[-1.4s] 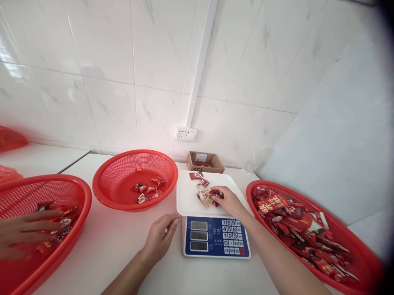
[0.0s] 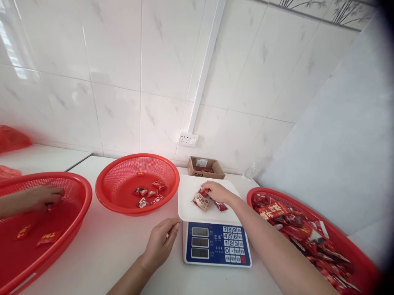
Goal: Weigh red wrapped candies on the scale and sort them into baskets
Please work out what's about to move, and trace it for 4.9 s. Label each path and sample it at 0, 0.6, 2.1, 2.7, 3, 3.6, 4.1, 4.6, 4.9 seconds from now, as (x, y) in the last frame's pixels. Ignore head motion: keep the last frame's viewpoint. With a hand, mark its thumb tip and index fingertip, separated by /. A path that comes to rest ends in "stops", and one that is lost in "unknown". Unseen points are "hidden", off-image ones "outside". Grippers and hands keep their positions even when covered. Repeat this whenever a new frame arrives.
red and white wrapped candy: hidden hidden (307, 247) (245, 209) (228, 200) (216, 202) (213, 200) (296, 222) (299, 232)
left hand: (178, 226)/(182, 224) (178, 226)/(181, 224) (181, 228)/(180, 224) (181, 227)/(182, 224) (178, 225)/(181, 223) (184, 231)/(186, 228) stops
right hand: (209, 192)/(201, 194) (246, 204)/(238, 197) (304, 230)/(303, 232) (251, 197)/(252, 205) (223, 188)/(226, 196) (288, 222)/(288, 219) (206, 207)/(204, 191) (283, 222)/(279, 213) (292, 232)/(287, 225)

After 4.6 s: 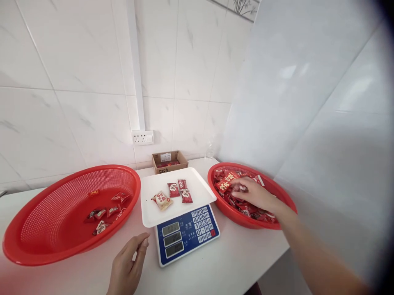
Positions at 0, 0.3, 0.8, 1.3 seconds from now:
red wrapped candy: (186, 196) (186, 196) (186, 196) (179, 200)
right hand: (232, 191)/(229, 184) (241, 195)/(238, 190) (247, 186)/(240, 180) (187, 198)/(174, 199)

